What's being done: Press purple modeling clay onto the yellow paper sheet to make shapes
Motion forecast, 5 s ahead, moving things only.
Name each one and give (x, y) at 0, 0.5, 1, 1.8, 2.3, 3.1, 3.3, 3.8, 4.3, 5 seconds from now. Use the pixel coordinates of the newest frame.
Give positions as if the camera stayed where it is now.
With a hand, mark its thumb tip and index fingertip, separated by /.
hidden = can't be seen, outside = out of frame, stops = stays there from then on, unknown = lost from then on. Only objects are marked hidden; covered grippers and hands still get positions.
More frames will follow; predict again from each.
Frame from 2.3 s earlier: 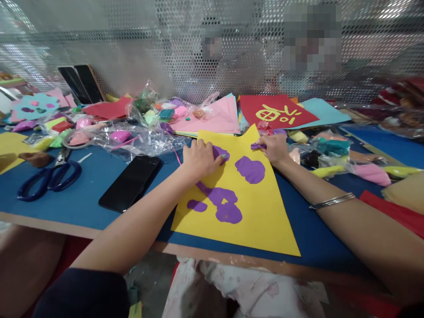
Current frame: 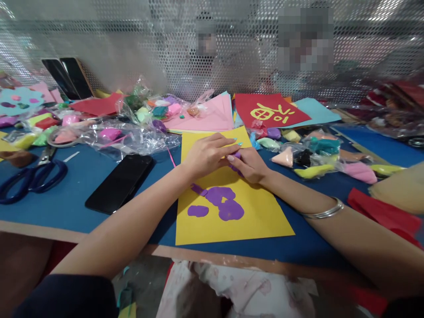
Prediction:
purple clay lump: (233, 157) (232, 145) (241, 139) (233, 145) (233, 142) (230, 155) (227, 147) (228, 147) (230, 151) (227, 145)
left hand: (234, 157)/(238, 148) (232, 148)/(221, 152) (230, 147)/(230, 140) (232, 150)/(223, 150) (226, 149)/(229, 137) (227, 156)/(223, 152) (225, 145)/(216, 149) (222, 148)/(219, 153) (234, 154)/(219, 156) (227, 144)/(214, 154)
right hand: (227, 156)/(235, 169) (235, 137)/(239, 152) (239, 133)/(239, 148) (231, 139)/(237, 154) unknown

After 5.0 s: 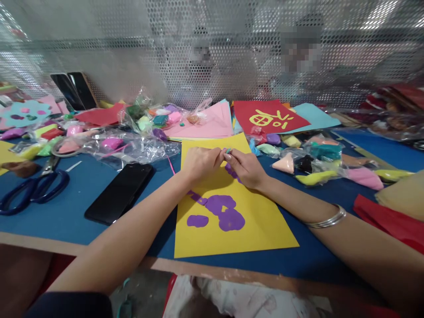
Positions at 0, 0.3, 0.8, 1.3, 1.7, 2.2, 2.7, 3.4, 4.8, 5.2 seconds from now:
purple clay lump: (226, 153) (223, 155) (225, 155) (226, 160) (230, 154) (237, 144) (237, 144) (237, 146) stops
small purple clay piece: hidden hidden hidden hidden hidden (225, 160) (226, 159) (227, 157) (221, 168) hidden
left hand: (226, 151)/(214, 162) (221, 148)/(209, 156) (222, 150)/(208, 160) (231, 159)/(213, 164) (228, 157)/(222, 159) (225, 159)/(218, 165) (227, 159)/(224, 159) (226, 159)/(225, 157) (221, 164)/(212, 165) (224, 172)/(213, 168)
right hand: (225, 156)/(226, 164) (227, 158)/(234, 167) (229, 155)/(234, 163) (226, 161)/(233, 167) (226, 155)/(227, 157) (239, 141)/(237, 147) (235, 148)/(231, 139) (234, 151)/(231, 143) (234, 152)/(231, 146) (234, 152)/(231, 147)

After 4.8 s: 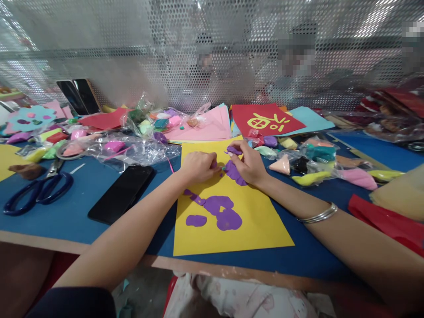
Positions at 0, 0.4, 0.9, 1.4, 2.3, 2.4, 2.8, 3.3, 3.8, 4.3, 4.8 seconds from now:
left hand: (220, 166)/(211, 167) (222, 174)/(212, 170) (223, 175)/(213, 170) (225, 176)/(211, 174) (219, 174)/(210, 173) (218, 174)/(210, 173) (212, 172)/(206, 172) (219, 172)/(207, 173) (220, 171)/(208, 174) (220, 171)/(208, 174) (216, 172)/(211, 173)

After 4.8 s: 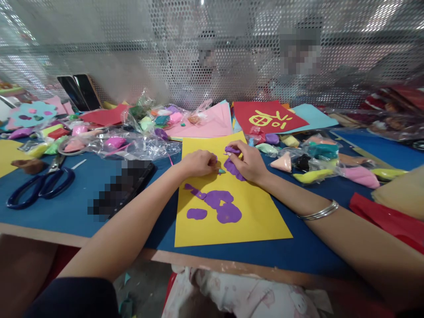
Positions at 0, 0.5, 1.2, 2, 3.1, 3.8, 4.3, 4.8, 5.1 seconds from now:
purple clay lump: (232, 150) (232, 150) (233, 154) (242, 144) (243, 144) (240, 145) stops
small purple clay piece: hidden hidden hidden hidden (223, 147) (224, 153) (225, 153) (225, 152) (224, 158)
left hand: (217, 169)/(211, 170) (221, 161)/(214, 160) (226, 159)/(223, 154) (217, 148)/(216, 149) (221, 149)/(219, 151) (223, 154)/(223, 153) (223, 156)/(226, 156) (220, 156)/(227, 153) (228, 159)/(219, 163)
right hand: (230, 154)/(227, 149) (230, 154)/(227, 149) (227, 152)/(232, 158) (238, 143)/(238, 146) (237, 143)/(238, 144) (236, 145)/(233, 142) (235, 146)/(232, 144) stops

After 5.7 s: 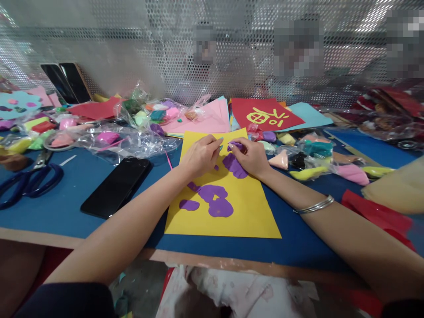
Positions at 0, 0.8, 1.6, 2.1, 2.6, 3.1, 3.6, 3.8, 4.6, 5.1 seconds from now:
purple clay lump: (236, 146) (236, 147) (236, 148) (236, 149) (238, 144) (228, 153) (228, 153) (233, 149) stops
small purple clay piece: (221, 143) (213, 172) hidden hidden (210, 174) stops
left hand: (219, 148)/(224, 141) (214, 172)/(211, 170) (213, 174)/(196, 175) (208, 175)/(192, 174) (214, 160)/(200, 167) (222, 158)/(218, 152) (222, 154)/(221, 155) (218, 150)/(218, 150) (218, 150)/(224, 143) (218, 153)/(223, 147)
right hand: (232, 146)/(229, 144) (231, 148)/(229, 146) (231, 149)/(228, 147) (231, 149)/(228, 147) (234, 144)/(232, 141) (226, 153)/(222, 146) (224, 152)/(227, 159) (231, 146)/(233, 155) stops

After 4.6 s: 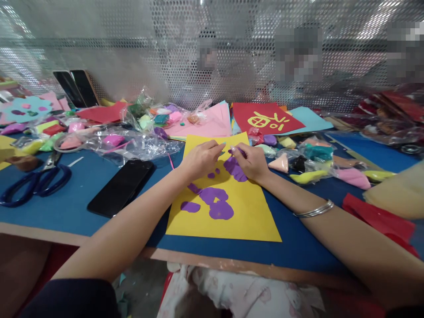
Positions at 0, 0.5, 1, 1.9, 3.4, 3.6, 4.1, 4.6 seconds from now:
purple clay lump: (237, 152) (236, 152) (236, 153) (237, 153) (235, 153) (234, 152) (227, 158) (229, 156)
small purple clay piece: (224, 147) (223, 149) (226, 158) (226, 174) hidden hidden (225, 177) (225, 177)
left hand: (219, 153)/(224, 146) (219, 155)/(224, 150) (219, 162)/(225, 160) (224, 175)/(228, 174) (229, 176)/(218, 165) (231, 172)/(220, 166) (226, 163)/(224, 156) (222, 156)/(217, 158)
right hand: (233, 148)/(234, 157) (232, 150)/(235, 159) (232, 150)/(234, 159) (232, 151)/(235, 160) (230, 149)/(233, 158) (230, 150)/(233, 158) (224, 156)/(230, 164) (224, 156)/(232, 163)

